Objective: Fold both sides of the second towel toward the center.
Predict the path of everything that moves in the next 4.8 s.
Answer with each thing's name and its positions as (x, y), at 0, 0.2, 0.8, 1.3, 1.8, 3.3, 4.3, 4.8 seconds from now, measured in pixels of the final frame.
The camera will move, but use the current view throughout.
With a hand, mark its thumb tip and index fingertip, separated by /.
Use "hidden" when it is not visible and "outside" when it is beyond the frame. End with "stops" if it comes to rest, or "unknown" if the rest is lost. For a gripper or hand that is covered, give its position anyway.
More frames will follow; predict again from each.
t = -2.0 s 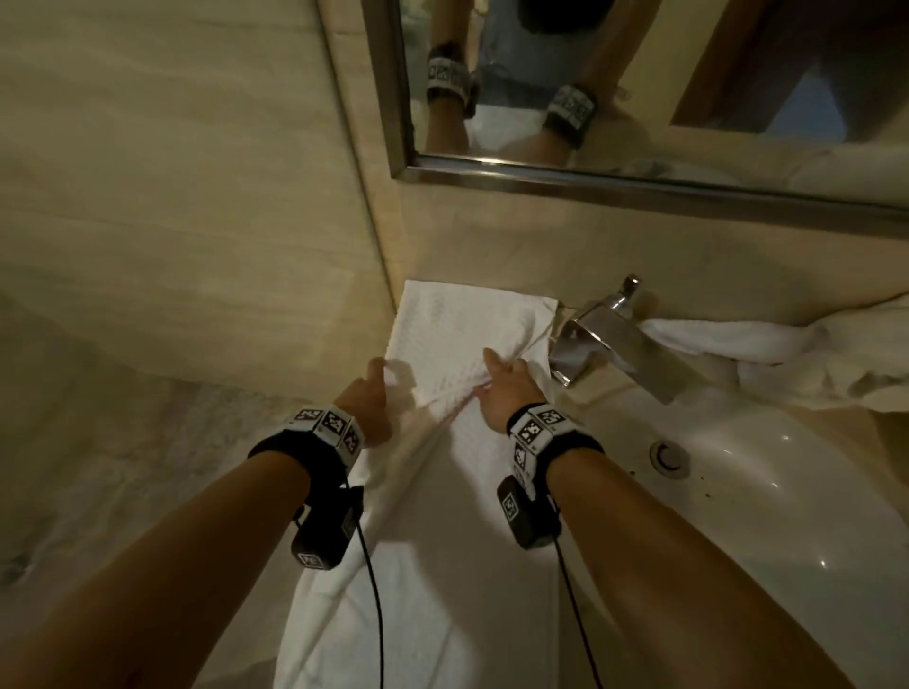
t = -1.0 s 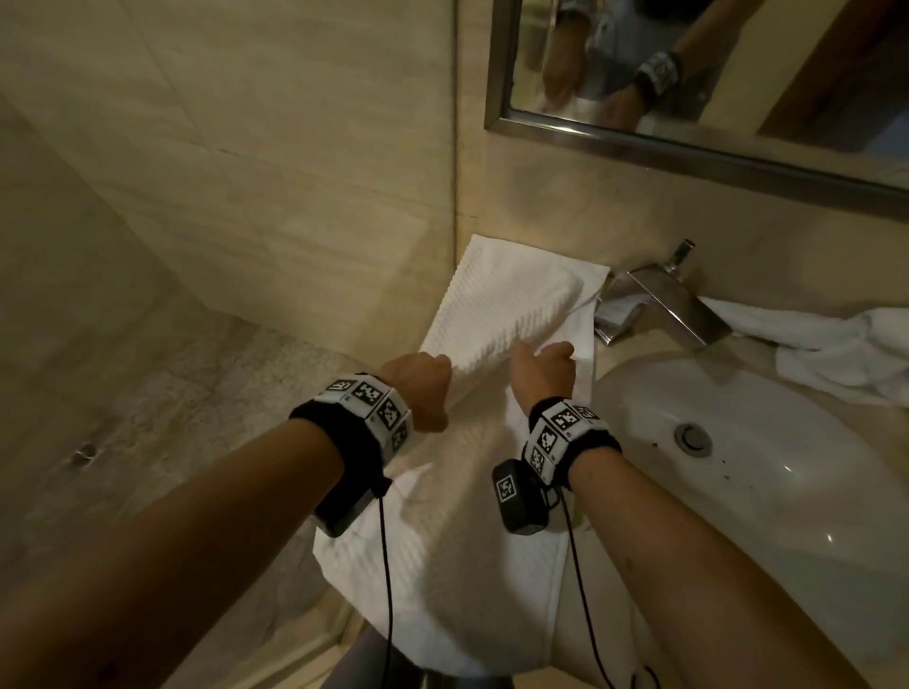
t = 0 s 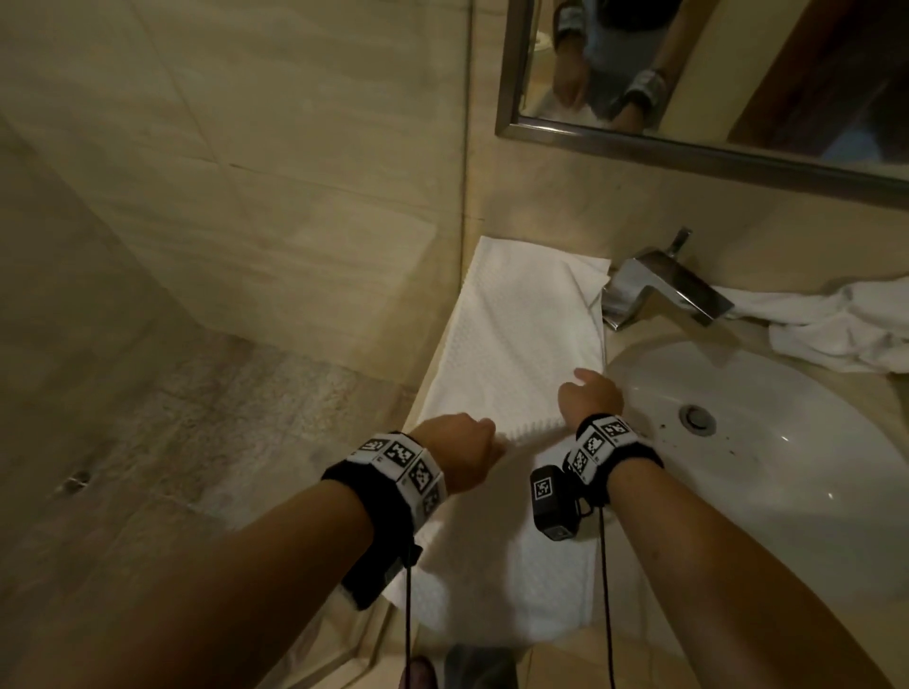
white textured towel: (508, 433) (510, 423) (515, 414) (522, 389) (517, 378) (498, 413) (495, 452) (494, 455)
left hand: (507, 441)/(478, 439) (522, 466)/(494, 463) (509, 323)/(497, 326) (511, 307)/(508, 271) (498, 277)/(499, 252) (414, 458)/(408, 427) (401, 513)/(380, 529) (408, 494)/(373, 483)
right hand: (570, 386)/(573, 370) (583, 363)/(572, 332) (592, 307)/(594, 297) (573, 282)/(586, 271) (582, 264)/(601, 255) (461, 463)/(471, 411) (540, 533)/(549, 529) (537, 549)/(570, 554)

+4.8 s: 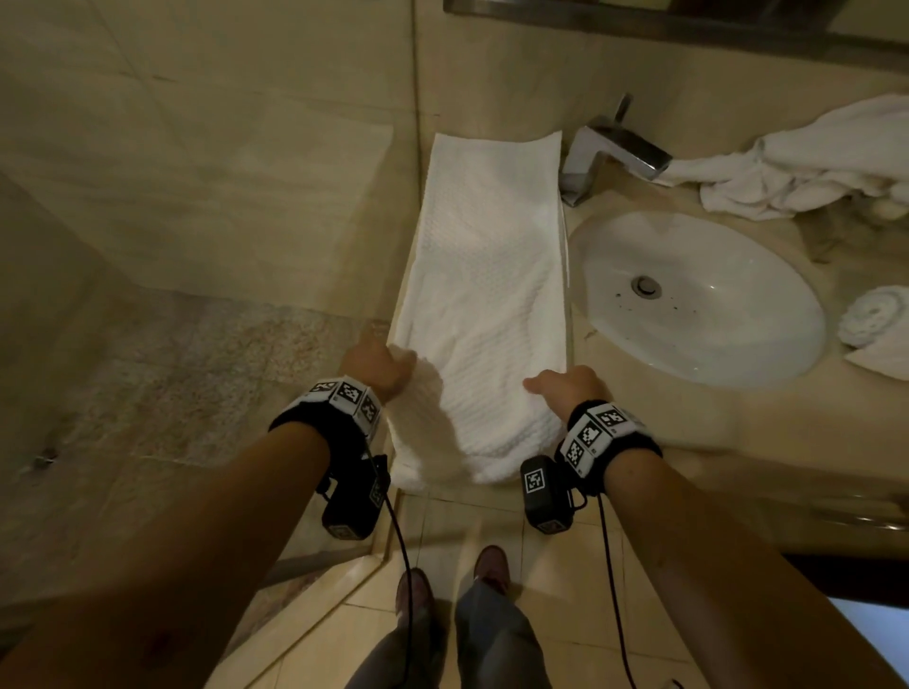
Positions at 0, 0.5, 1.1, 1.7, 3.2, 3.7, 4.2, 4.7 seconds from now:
white textured towel: (484, 310) (483, 308) (481, 308) (477, 311) (477, 356) (477, 381) (476, 384) (477, 376)
left hand: (414, 352)/(378, 354) (390, 341)/(380, 346) (394, 345)/(377, 347) (393, 358)/(370, 360) (400, 527)/(385, 514) (417, 552)/(406, 528) (430, 525)/(423, 522) (393, 510)/(390, 521)
right hand: (531, 380)/(556, 386) (554, 363)/(559, 381) (556, 374)/(560, 383) (554, 380)/(553, 410) (525, 512)/(531, 509) (546, 530)/(545, 521) (529, 523)/(537, 523) (556, 527)/(565, 532)

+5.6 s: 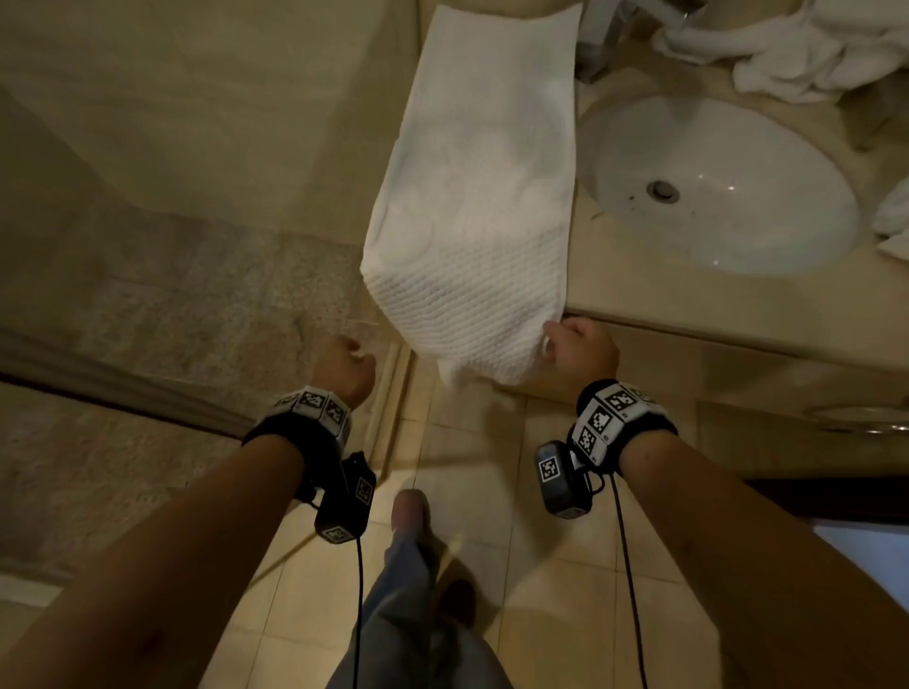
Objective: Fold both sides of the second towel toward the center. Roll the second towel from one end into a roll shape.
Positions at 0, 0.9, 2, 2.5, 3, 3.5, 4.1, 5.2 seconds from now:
white textured towel: (480, 206) (486, 197) (486, 165) (482, 149) (488, 143) (485, 153) (481, 183) (469, 219)
left hand: (368, 353)/(354, 346) (413, 155)/(386, 147) (431, 53)/(417, 62) (440, 22)/(432, 18) outside/(435, 4) (465, 28)/(448, 2) (465, 168)/(458, 118) (405, 353)/(397, 329)
right hand: (547, 322)/(547, 329) (556, 180)/(563, 208) (560, 70)/(565, 86) (538, 26)/(559, 14) (564, 0)/(561, 18) (531, 34)/(540, 6) (504, 149)/(507, 121) (509, 379)/(522, 364)

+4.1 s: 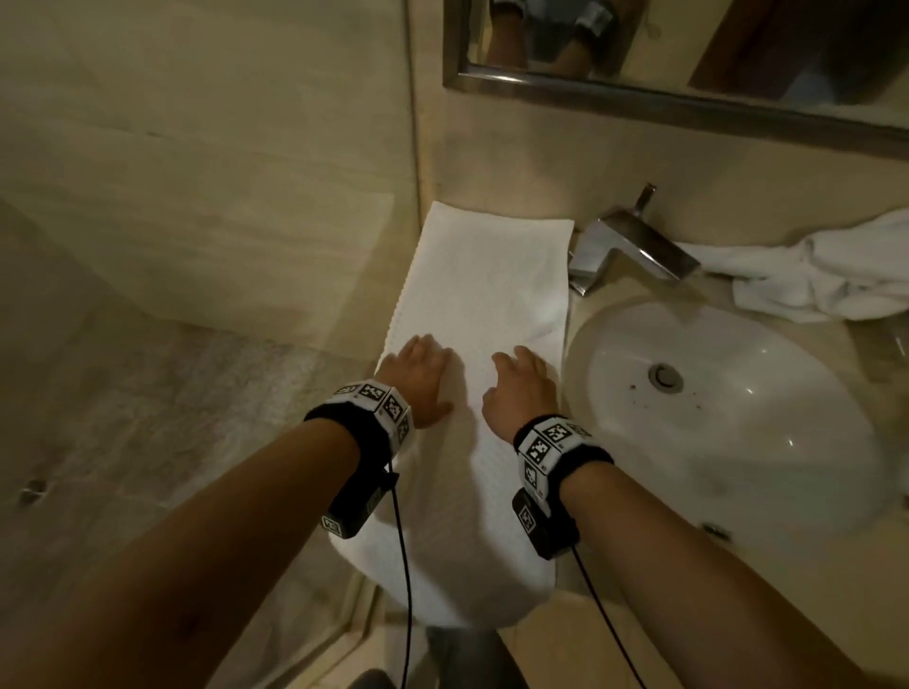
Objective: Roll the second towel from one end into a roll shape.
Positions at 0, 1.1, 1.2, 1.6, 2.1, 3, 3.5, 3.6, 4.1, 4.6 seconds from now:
white textured towel: (469, 419) (453, 465) (455, 467) (454, 479) (441, 520) (436, 520) (439, 513) (440, 509) (445, 492) (448, 488)
left hand: (452, 406)/(447, 346) (376, 615)/(370, 577) (375, 636)/(362, 578) outside/(367, 669) outside/(297, 686) outside outside outside outside (347, 651)/(330, 667)
right hand: (493, 388)/(498, 350) (493, 643)/(510, 619) (489, 659)/(509, 633) outside outside outside outside outside outside (496, 684)/(514, 675)

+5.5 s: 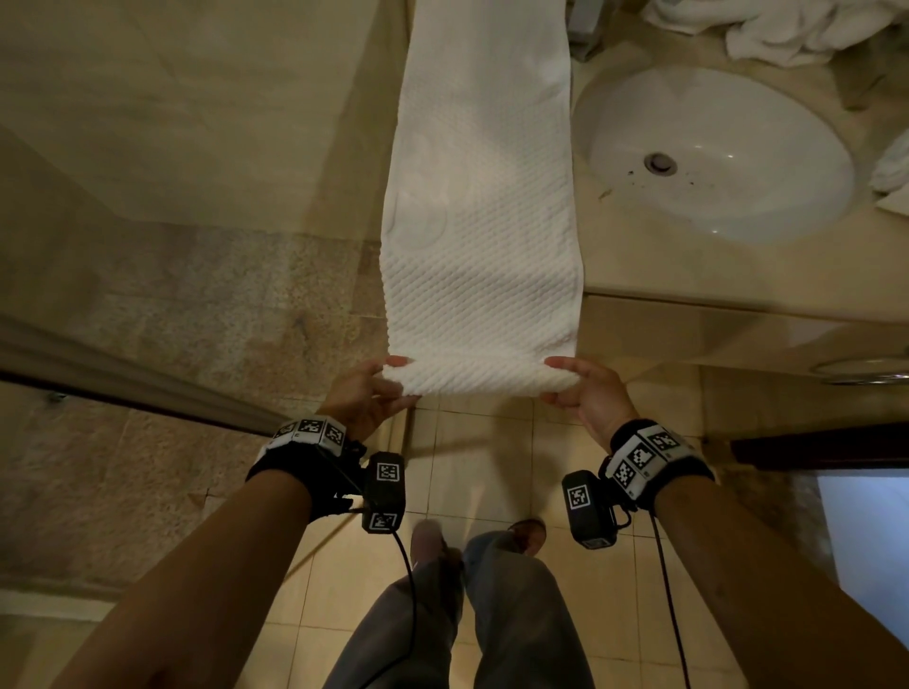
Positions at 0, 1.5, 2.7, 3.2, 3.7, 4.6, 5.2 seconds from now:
white textured towel: (481, 202) (482, 198) (480, 190) (479, 183) (481, 175) (482, 159) (489, 146)
left hand: (403, 394)/(412, 366) (415, 316)/(404, 319) (404, 292)/(380, 285) (406, 291)/(396, 287) (408, 260)/(400, 267) (443, 228)/(414, 205) (474, 259)/(464, 218)
right hand: (552, 404)/(543, 366) (551, 322)/(559, 324) (552, 299)/(558, 314) (548, 287)/(551, 282) (548, 266)/(561, 281) (486, 273)/(498, 233) (492, 302)/(492, 215)

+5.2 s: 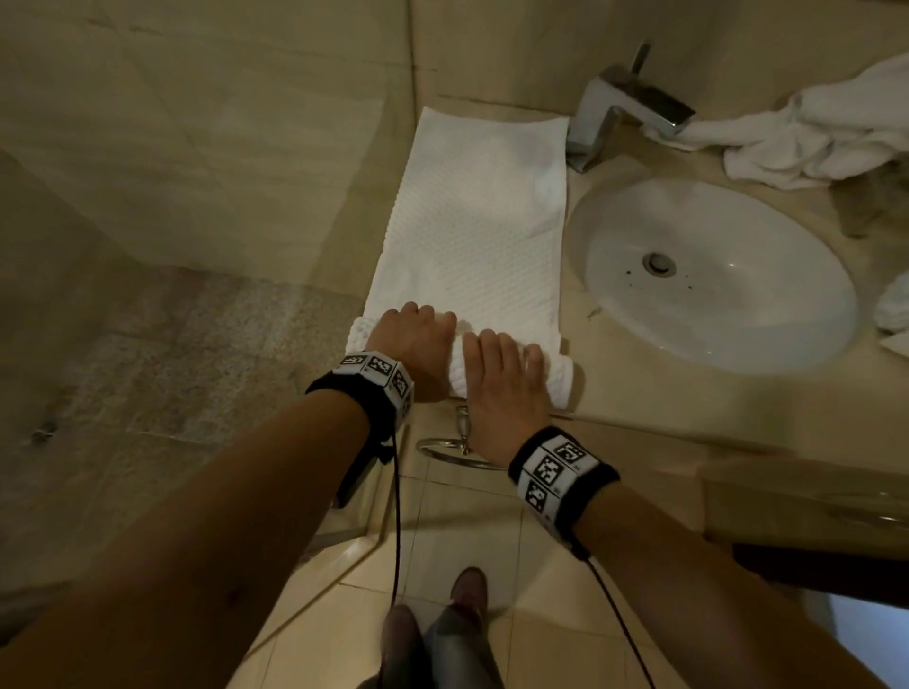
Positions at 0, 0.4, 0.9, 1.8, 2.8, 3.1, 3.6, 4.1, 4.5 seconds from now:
white textured towel: (474, 267) (476, 253) (478, 241) (479, 210) (478, 202) (479, 197) (481, 189) (482, 197) (481, 204)
left hand: (453, 376)/(446, 331) (436, 374)/(446, 315) (455, 331)/(450, 297) (458, 325)/(474, 276) (464, 270)/(459, 248) (470, 270)/(471, 231) (464, 262)/(472, 219) (466, 253)/(466, 225) (462, 275)/(468, 234)
right hand: (468, 423)/(472, 337) (458, 347)/(475, 320) (489, 367)/(473, 295) (477, 311)/(481, 259) (474, 286)/(479, 242) (491, 277)/(487, 228) (487, 249)/(485, 213) (472, 256)/(488, 229) (492, 267)/(483, 220)

